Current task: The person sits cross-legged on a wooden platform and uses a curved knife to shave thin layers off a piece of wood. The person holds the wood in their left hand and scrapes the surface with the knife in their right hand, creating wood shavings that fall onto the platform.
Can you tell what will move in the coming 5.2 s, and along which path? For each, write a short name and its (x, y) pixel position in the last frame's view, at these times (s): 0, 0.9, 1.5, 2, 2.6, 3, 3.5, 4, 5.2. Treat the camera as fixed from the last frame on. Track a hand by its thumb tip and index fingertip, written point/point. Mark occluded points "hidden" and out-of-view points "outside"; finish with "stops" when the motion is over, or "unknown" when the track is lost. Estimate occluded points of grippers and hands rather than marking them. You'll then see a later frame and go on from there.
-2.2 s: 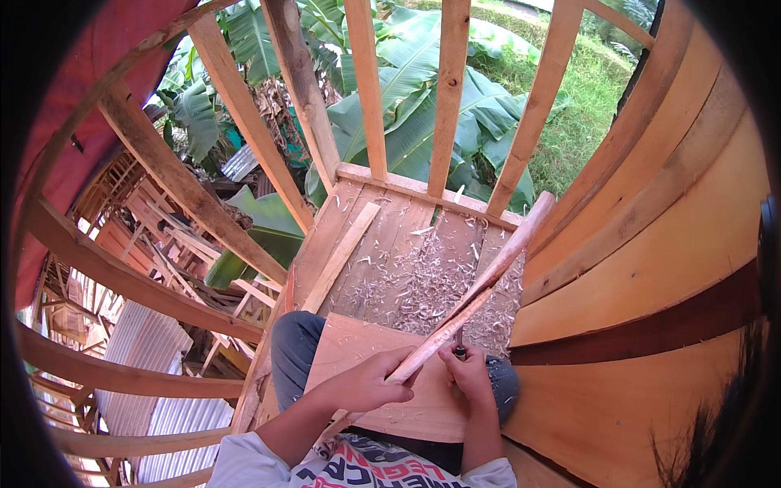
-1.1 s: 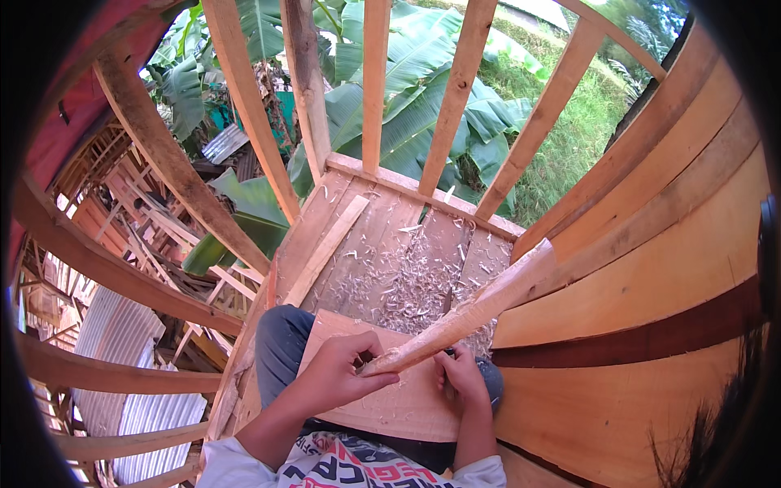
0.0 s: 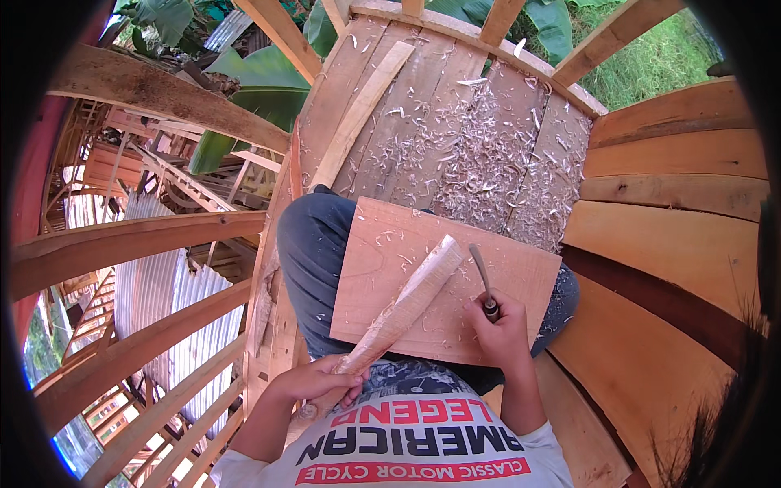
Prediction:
flat carved piece of wood: (386, 329) (391, 330) (394, 331) (395, 336) (402, 339) (396, 345) (404, 331) (404, 330) (387, 318)
curved knife: (483, 278) (429, 305) (446, 288) (434, 310) (531, 262) (445, 319) (477, 288) (474, 291) (455, 294)
right hand: (470, 302)/(474, 309) (433, 322)/(461, 329) (466, 291)/(493, 302) (441, 322)/(469, 331) (522, 279)/(539, 300) (445, 330)/(477, 335) (477, 301)/(508, 312) (464, 315)/(494, 327) (455, 346)/(451, 341)

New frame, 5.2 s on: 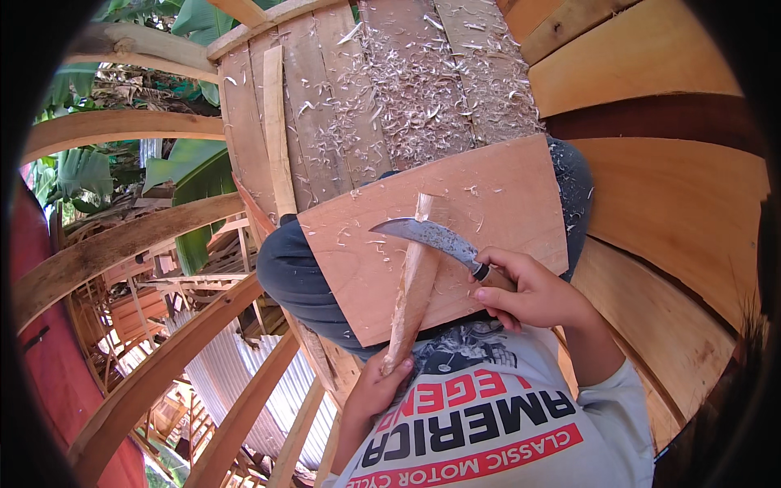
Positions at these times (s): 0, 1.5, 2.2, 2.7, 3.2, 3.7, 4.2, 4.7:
flat carved piece of wood: (411, 296) (413, 294) (412, 296) (411, 287) (417, 292) (416, 284) (417, 286) (413, 277)
curved knife: (447, 242) (427, 308) (513, 179) (420, 301) (425, 309) (419, 302) (414, 309) (412, 298)
right hand: (476, 295)/(473, 289) (470, 286)/(463, 288) (500, 240)/(506, 228) (458, 305)/(452, 316) (460, 336)/(454, 329) (455, 330)/(451, 309) (443, 335)/(444, 311) (451, 324)/(446, 307)

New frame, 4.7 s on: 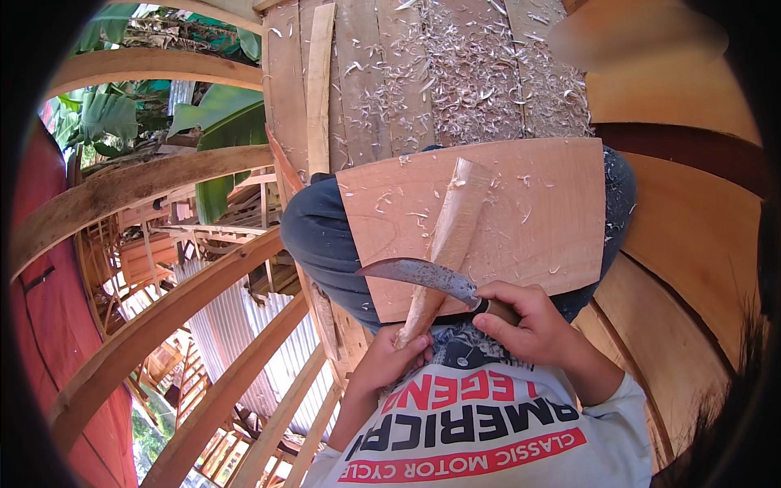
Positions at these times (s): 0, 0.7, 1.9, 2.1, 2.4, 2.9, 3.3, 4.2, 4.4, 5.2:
flat carved piece of wood: (442, 259) (440, 272) (447, 267) (448, 274) (446, 272) (446, 273) (460, 287) (433, 286) (436, 285) (446, 276)
curved knife: (444, 281) (472, 229) (496, 203) (599, 143) (497, 212) (585, 152) (561, 198) (486, 263) (492, 264) (513, 228)
left hand: (427, 337)/(430, 342) (427, 337)/(430, 342) (433, 338)/(432, 342) (433, 341)/(433, 346) (433, 342)/(432, 345) (432, 339)/(432, 343) (437, 365)/(425, 345) (415, 353)/(402, 349) (418, 350)/(408, 346) (427, 345)/(417, 337)
right hand: (480, 314)/(477, 296) (503, 272)/(491, 272) (512, 250)/(519, 230) (572, 192)/(579, 179) (532, 244)/(535, 239) (565, 205)/(567, 201) (546, 237)/(545, 235) (502, 282)/(532, 283) (501, 280)/(537, 278) (516, 243)/(561, 236)

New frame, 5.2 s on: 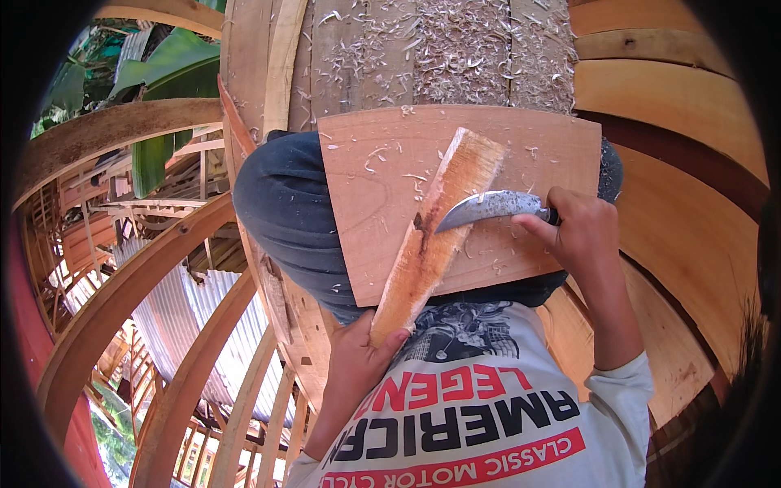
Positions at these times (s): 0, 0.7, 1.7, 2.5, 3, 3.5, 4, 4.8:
flat carved piece of wood: (425, 253) (422, 246) (407, 255) (400, 249) (399, 252) (401, 248) (397, 251) (403, 243)
curved knife: (508, 204) (509, 189) (559, 174) (479, 266) (473, 236) (489, 211) (561, 181) (499, 211)
left hand: (406, 330)/(391, 321) (405, 322)/(391, 316) (385, 325)/(381, 322) (384, 326)/(376, 318) (383, 324)/(376, 322) (384, 323)/(376, 321) (382, 322)/(378, 322) (386, 314)/(383, 310)
right hand: (513, 221)/(557, 217) (513, 205)/(558, 200) (541, 223)/(547, 226) (520, 292)/(518, 309) (509, 268)/(511, 288) (516, 260)/(508, 275) (561, 242)/(552, 247) (534, 242)/(530, 244)

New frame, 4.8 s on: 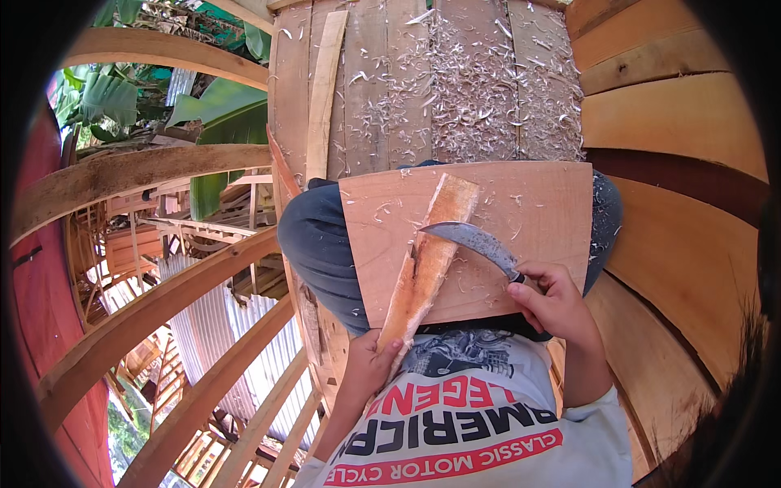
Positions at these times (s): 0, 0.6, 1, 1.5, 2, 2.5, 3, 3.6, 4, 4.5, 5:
flat carved piece of wood: (419, 278) (427, 289) (541, 226) (558, 234) (528, 215) (428, 253) (431, 298) (436, 294) (438, 297) (443, 303) (446, 300)
curved knife: (491, 249) (556, 178) (597, 232) (628, 190) (615, 174) (565, 189) (520, 230) (497, 263) (530, 213) (498, 271) (548, 196)
left hand: (399, 338)/(399, 335) (410, 353)/(388, 349) (488, 306)/(447, 304) (530, 317)/(522, 281) (500, 307)/(482, 282) (414, 331)/(384, 315) (421, 357)/(390, 345) (416, 354)/(400, 336) (418, 355)/(401, 338) (424, 355)/(408, 344) (427, 355)/(411, 341)
right hand: (522, 276)/(520, 278) (532, 233)/(538, 229) (559, 246)/(567, 219) (585, 248)/(577, 214) (599, 203)/(584, 212) (544, 233)/(548, 239) (519, 275)/(528, 265) (501, 281)/(524, 282) (536, 224)/(559, 235) (498, 284)/(531, 284) (548, 210)/(570, 225)

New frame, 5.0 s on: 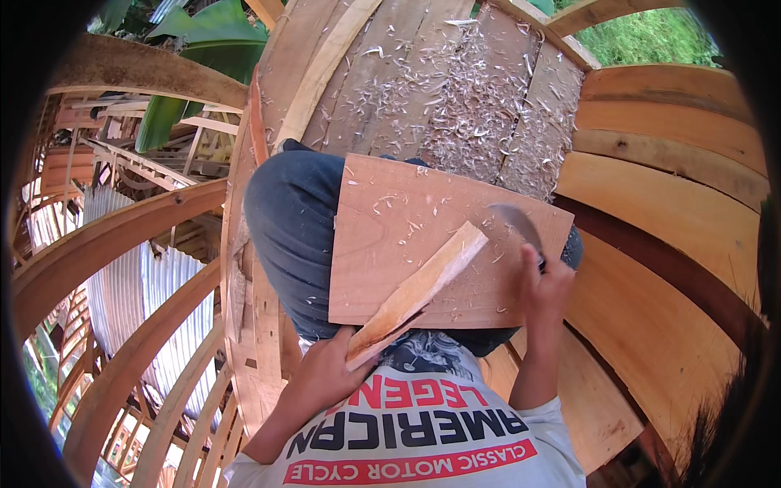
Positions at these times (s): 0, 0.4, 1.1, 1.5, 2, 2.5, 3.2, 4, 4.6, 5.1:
flat carved piece of wood: (403, 305) (401, 306) (407, 309) (412, 305) (408, 301) (405, 298) (396, 292) (384, 288) (400, 285) (415, 294)
curved knife: (528, 232) (457, 287) (488, 292) (515, 285) (537, 256) (480, 269) (479, 260) (460, 271) (501, 239) (490, 281)
left hand: (376, 359)/(357, 341) (379, 357)/(362, 339) (373, 357)/(353, 335) (377, 356)/(352, 337) (378, 354)/(358, 341) (385, 353)/(365, 344) (383, 352)/(364, 346) (376, 347)/(357, 342) (389, 346)/(367, 338) (396, 349)/(370, 341)
right hand: (528, 245)/(539, 262) (467, 298)/(494, 303) (490, 303)/(515, 316) (512, 295)/(534, 310) (523, 271)/(537, 288) (478, 280)/(509, 285) (479, 274)/(506, 283) (465, 289)/(485, 291) (501, 255)/(527, 269) (488, 297)/(518, 307)

